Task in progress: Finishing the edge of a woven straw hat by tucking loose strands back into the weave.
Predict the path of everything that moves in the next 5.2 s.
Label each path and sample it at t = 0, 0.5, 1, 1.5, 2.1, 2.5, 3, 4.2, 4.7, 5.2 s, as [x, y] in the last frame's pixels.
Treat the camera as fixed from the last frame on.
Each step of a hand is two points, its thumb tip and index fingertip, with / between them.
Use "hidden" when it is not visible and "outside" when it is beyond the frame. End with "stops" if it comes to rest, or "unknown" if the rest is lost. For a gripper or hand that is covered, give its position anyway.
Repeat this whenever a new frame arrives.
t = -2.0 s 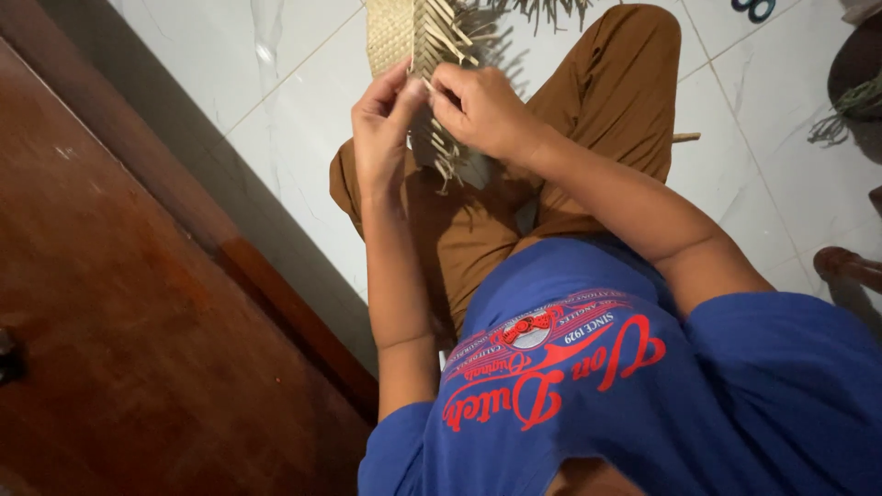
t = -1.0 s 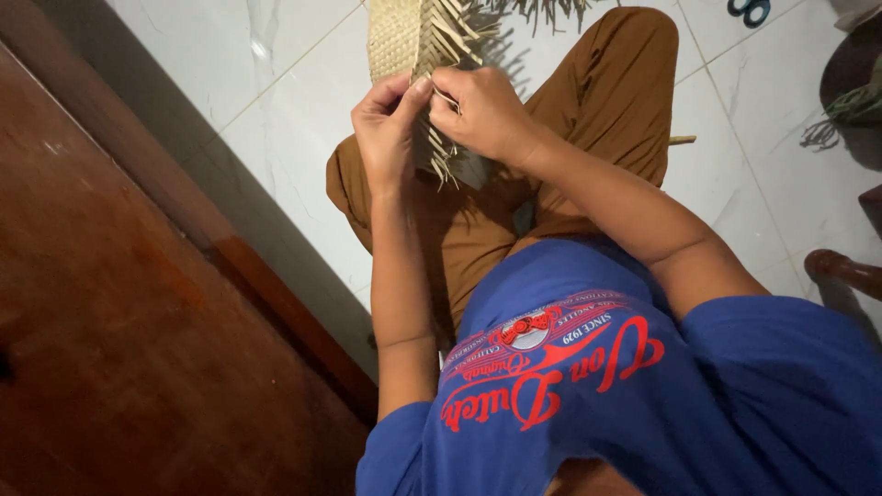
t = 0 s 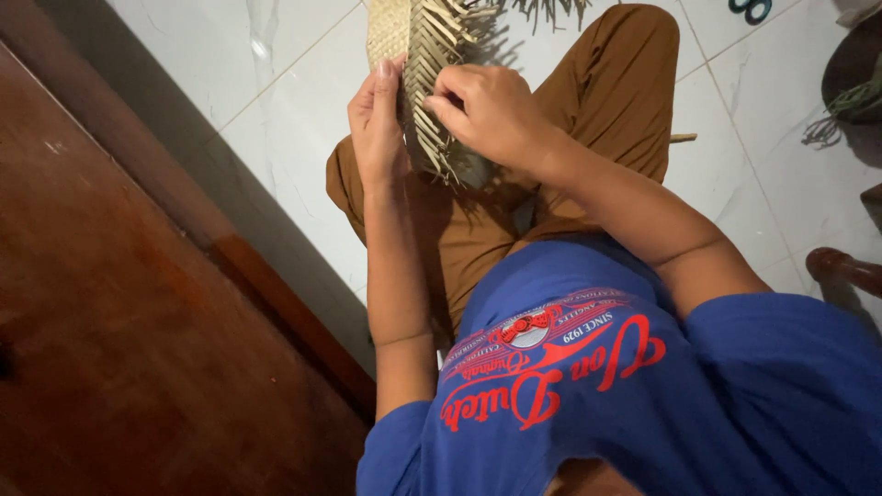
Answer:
woven straw hat: [422, 66] [422, 64] [419, 67] [420, 61] [419, 60] [425, 64] [429, 65] [430, 68] [443, 72] [448, 69]
left hand: [383, 70]/[408, 54] [417, 77]/[418, 72] [393, 63]/[413, 86] [409, 71]/[419, 73] [419, 72]/[415, 62] [414, 68]/[418, 67] [416, 71]/[423, 73] [424, 87]/[430, 69] [433, 89]/[440, 70] [445, 86]/[445, 77]
right hand: [432, 102]/[447, 108] [439, 102]/[448, 106] [453, 88]/[455, 83] [435, 91]/[451, 98] [446, 103]/[458, 116] [446, 81]/[461, 88] [447, 87]/[457, 93] [450, 77]/[445, 79] [456, 91]/[474, 92] [459, 98]/[467, 107]

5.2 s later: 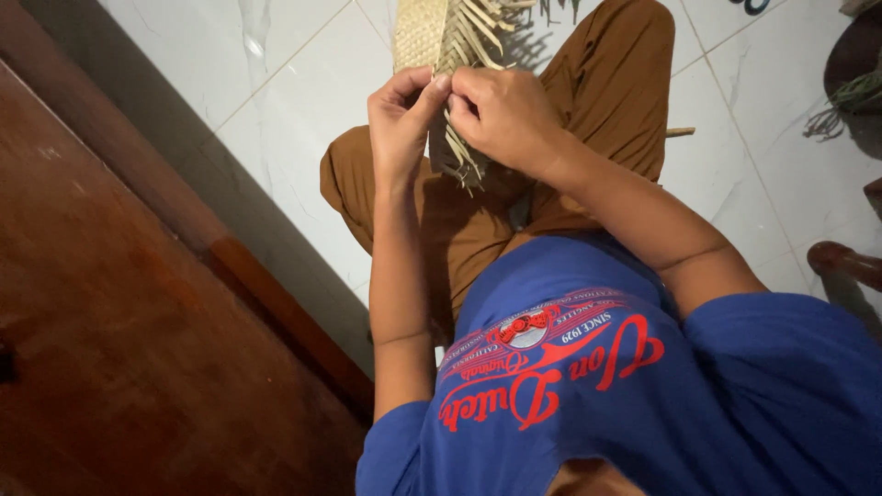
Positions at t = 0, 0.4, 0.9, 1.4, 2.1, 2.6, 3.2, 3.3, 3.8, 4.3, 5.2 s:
left hand: [445, 83]/[445, 73] [439, 73]/[440, 78] [427, 73]/[447, 73] [448, 80]/[443, 74] [435, 74]/[447, 85] [457, 89]/[452, 81] [440, 72]/[450, 81] [437, 72]/[450, 82] [451, 90]/[449, 76] [432, 69]/[438, 82] [445, 79]/[437, 67]
right hand: [459, 95]/[467, 105] [463, 109]/[474, 117] [465, 110]/[477, 124] [468, 113]/[477, 120] [465, 111]/[482, 116] [473, 97]/[484, 105] [488, 101]/[508, 106] [482, 102]/[490, 99] [469, 103]/[482, 104] [469, 108]/[481, 118] [466, 99]/[476, 108]

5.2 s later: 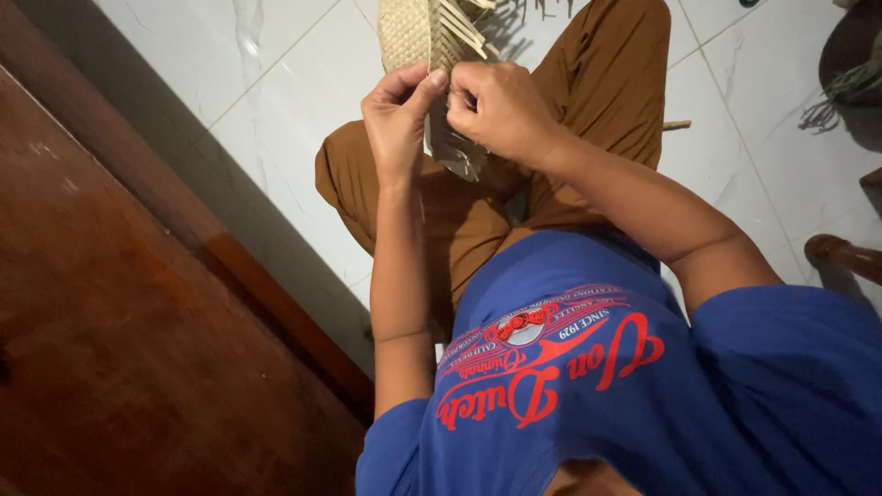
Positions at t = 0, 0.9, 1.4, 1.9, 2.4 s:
left hand: [438, 78]/[429, 66] [438, 83]/[432, 68] [417, 71]/[417, 62] [428, 78]/[420, 49] [428, 72]/[421, 57]
right hand: [458, 98]/[469, 107] [455, 87]/[462, 80] [455, 105]/[461, 112] [445, 92]/[454, 75] [450, 97]/[452, 99]

